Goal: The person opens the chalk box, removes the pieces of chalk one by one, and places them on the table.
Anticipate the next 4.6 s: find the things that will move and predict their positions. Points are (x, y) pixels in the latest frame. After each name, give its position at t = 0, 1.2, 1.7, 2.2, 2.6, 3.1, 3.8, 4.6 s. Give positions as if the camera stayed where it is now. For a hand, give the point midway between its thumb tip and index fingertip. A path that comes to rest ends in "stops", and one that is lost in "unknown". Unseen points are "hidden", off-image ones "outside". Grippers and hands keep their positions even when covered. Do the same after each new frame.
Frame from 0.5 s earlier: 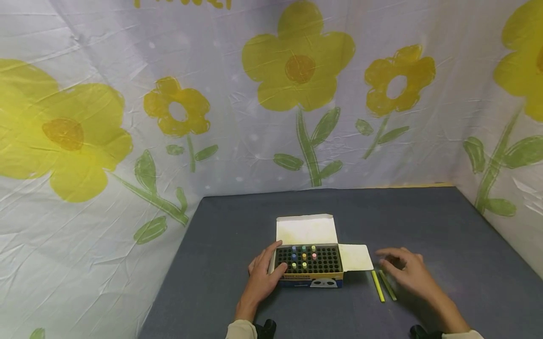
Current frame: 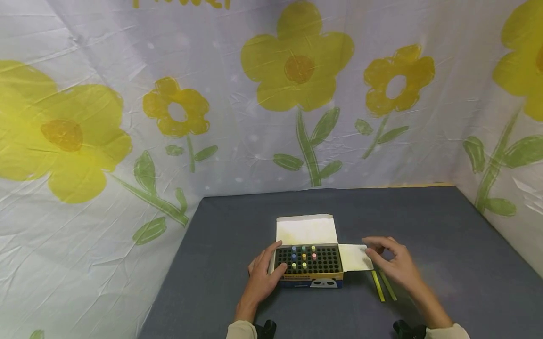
right hand: (359, 246) (309, 254) (307, 255) (306, 254) (306, 255) (305, 254) (305, 252) (313, 236)

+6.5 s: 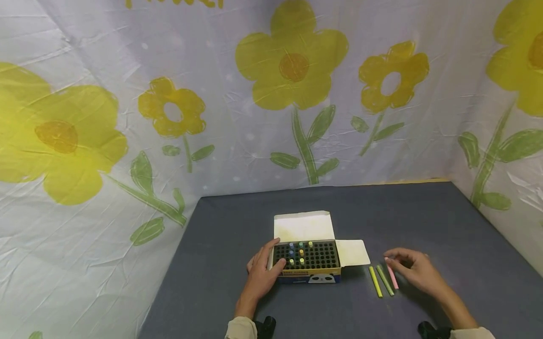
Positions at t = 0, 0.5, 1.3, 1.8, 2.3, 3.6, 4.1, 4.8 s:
right hand: (379, 258) (377, 264) (372, 249) (343, 241) (317, 244) (306, 245) stops

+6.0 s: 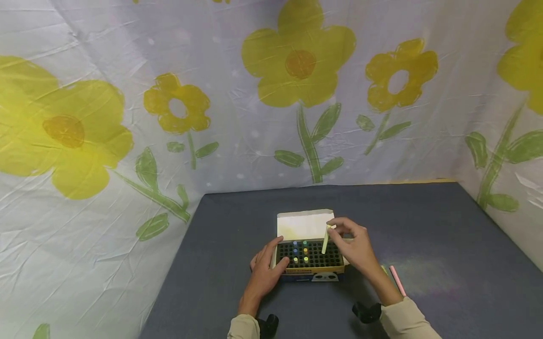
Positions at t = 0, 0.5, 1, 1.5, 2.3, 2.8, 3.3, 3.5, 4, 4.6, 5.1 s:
pale green chalk stick: (326, 239) (350, 241) (372, 245) (391, 257) (405, 278) stops
right hand: (322, 227) (344, 228) (366, 231) (382, 242) (392, 262) (393, 265) (386, 245) (378, 241) (356, 239) (335, 241) (319, 247)

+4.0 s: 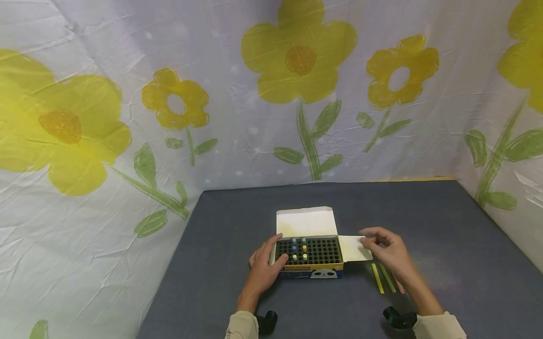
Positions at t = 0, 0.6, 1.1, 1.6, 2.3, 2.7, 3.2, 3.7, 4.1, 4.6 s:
pale green chalk stick: (305, 257) (305, 257) (305, 257) (305, 257) (304, 258) (304, 257) (304, 254) (306, 246) (313, 245) (333, 244)
right hand: (355, 236) (334, 238) (318, 244) (304, 254) (298, 259) (297, 258) (297, 254) (300, 236) (305, 231) (328, 231)

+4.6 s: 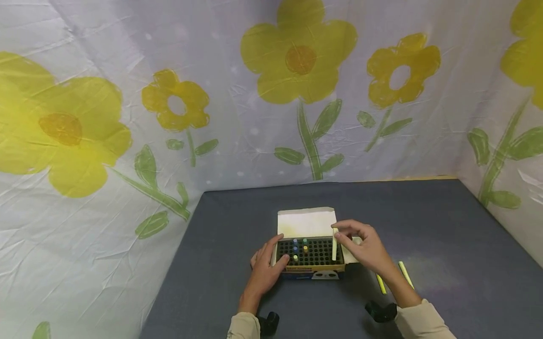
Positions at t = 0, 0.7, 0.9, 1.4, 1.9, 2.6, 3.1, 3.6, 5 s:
pale green chalk stick: (334, 245) (375, 248) (385, 252) (407, 263) (415, 274) stops
right hand: (329, 231) (369, 235) (377, 239) (397, 247) (400, 259) (398, 262) (394, 241) (379, 237) (312, 241)

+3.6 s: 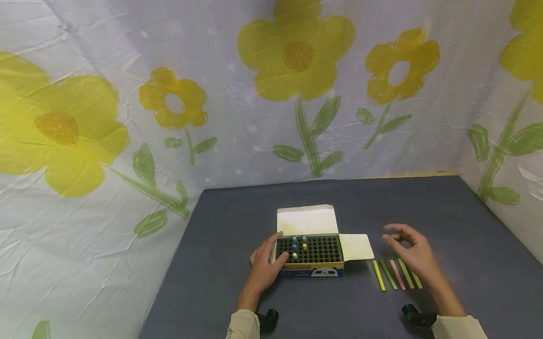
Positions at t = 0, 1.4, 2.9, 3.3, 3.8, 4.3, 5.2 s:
orange chalk stick: (305, 247) (305, 247) (306, 246) (305, 245) (303, 244) (304, 239) (331, 241)
right hand: (378, 234) (311, 238) (299, 247) (298, 246) (297, 245) (298, 232) (326, 228)

